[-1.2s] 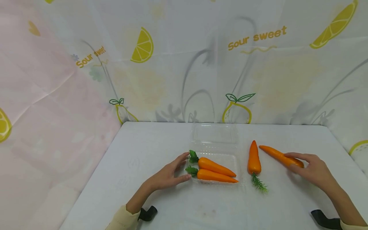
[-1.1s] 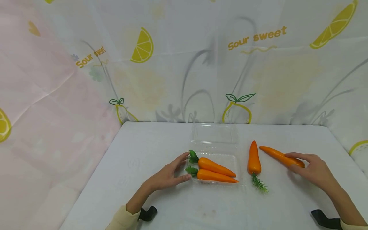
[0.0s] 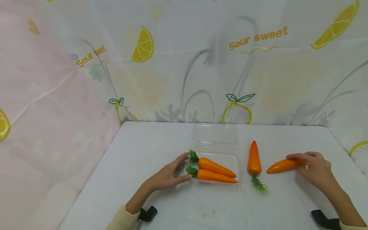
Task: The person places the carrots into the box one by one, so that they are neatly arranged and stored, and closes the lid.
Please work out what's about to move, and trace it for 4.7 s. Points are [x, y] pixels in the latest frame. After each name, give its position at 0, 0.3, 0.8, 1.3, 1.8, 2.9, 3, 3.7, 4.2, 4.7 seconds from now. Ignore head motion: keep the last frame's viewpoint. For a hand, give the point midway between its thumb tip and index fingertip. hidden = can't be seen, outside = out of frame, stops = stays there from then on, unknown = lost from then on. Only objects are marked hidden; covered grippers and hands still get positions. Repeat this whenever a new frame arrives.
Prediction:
orange carrot with feathery green top: [287, 165] [288, 167] [288, 164] [283, 160] [283, 159] [278, 161] [278, 160] [279, 160] [275, 156] [262, 151]
right hand: [293, 164] [293, 163] [294, 160] [288, 159] [288, 154] [278, 156] [277, 156] [278, 157] [274, 153] [261, 148]

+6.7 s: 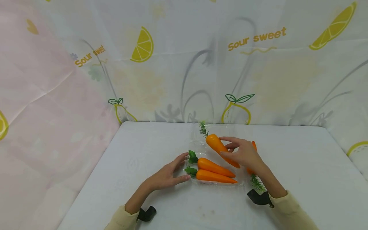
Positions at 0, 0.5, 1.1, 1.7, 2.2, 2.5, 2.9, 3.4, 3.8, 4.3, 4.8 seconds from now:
orange carrot with feathery green top: [221, 149] [215, 151] [213, 155] [213, 156] [213, 157] [216, 158] stops
right hand: [218, 147] [213, 151] [210, 156] [210, 158] [213, 159] [216, 156] [223, 151] [234, 148] [240, 148] [245, 152] [249, 155]

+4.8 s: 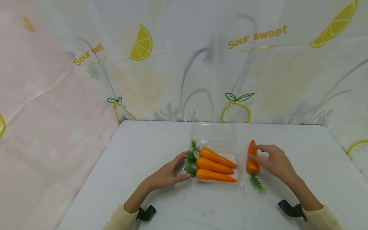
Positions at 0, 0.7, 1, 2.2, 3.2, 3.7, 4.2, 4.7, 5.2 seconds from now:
deep orange carrot with feathery green top: [252, 159] [253, 159] [253, 159] [260, 159] [265, 159] [266, 158] [269, 161] [270, 163] [272, 162]
right hand: [248, 154] [251, 157] [251, 157] [258, 158] [265, 160] [265, 160] [268, 160] [270, 161] [272, 162]

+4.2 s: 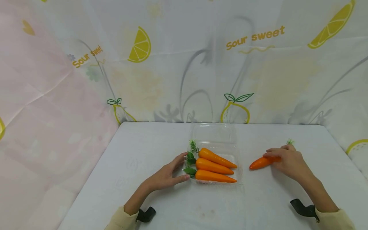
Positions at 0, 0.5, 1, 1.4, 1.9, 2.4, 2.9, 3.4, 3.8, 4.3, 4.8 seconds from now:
deep orange carrot with feathery green top: [267, 161] [268, 164] [271, 163] [271, 163] [271, 163] [272, 162] [273, 161] [273, 161] [270, 159] [266, 157] [256, 153]
right hand: [267, 161] [269, 162] [271, 162] [271, 163] [269, 156] [269, 157] [269, 157] [268, 157] [265, 156] [260, 152] [251, 149]

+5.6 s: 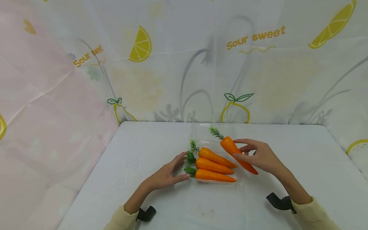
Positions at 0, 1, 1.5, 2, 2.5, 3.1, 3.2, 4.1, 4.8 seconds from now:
deep orange carrot with feathery green top: [237, 153] [216, 163] [214, 168] stops
clear plastic box with hinged lid: [213, 154] [213, 154] [213, 154] [213, 154] [213, 154] [213, 154] [213, 154] [213, 157] [213, 162]
left hand: [185, 164] [185, 164] [184, 164] [184, 164] [178, 147] [187, 134] [187, 135] [183, 140] [181, 162]
right hand: [231, 150] [211, 162] [213, 169] [220, 160] [231, 141] [237, 136] [236, 136] [238, 143] [238, 165]

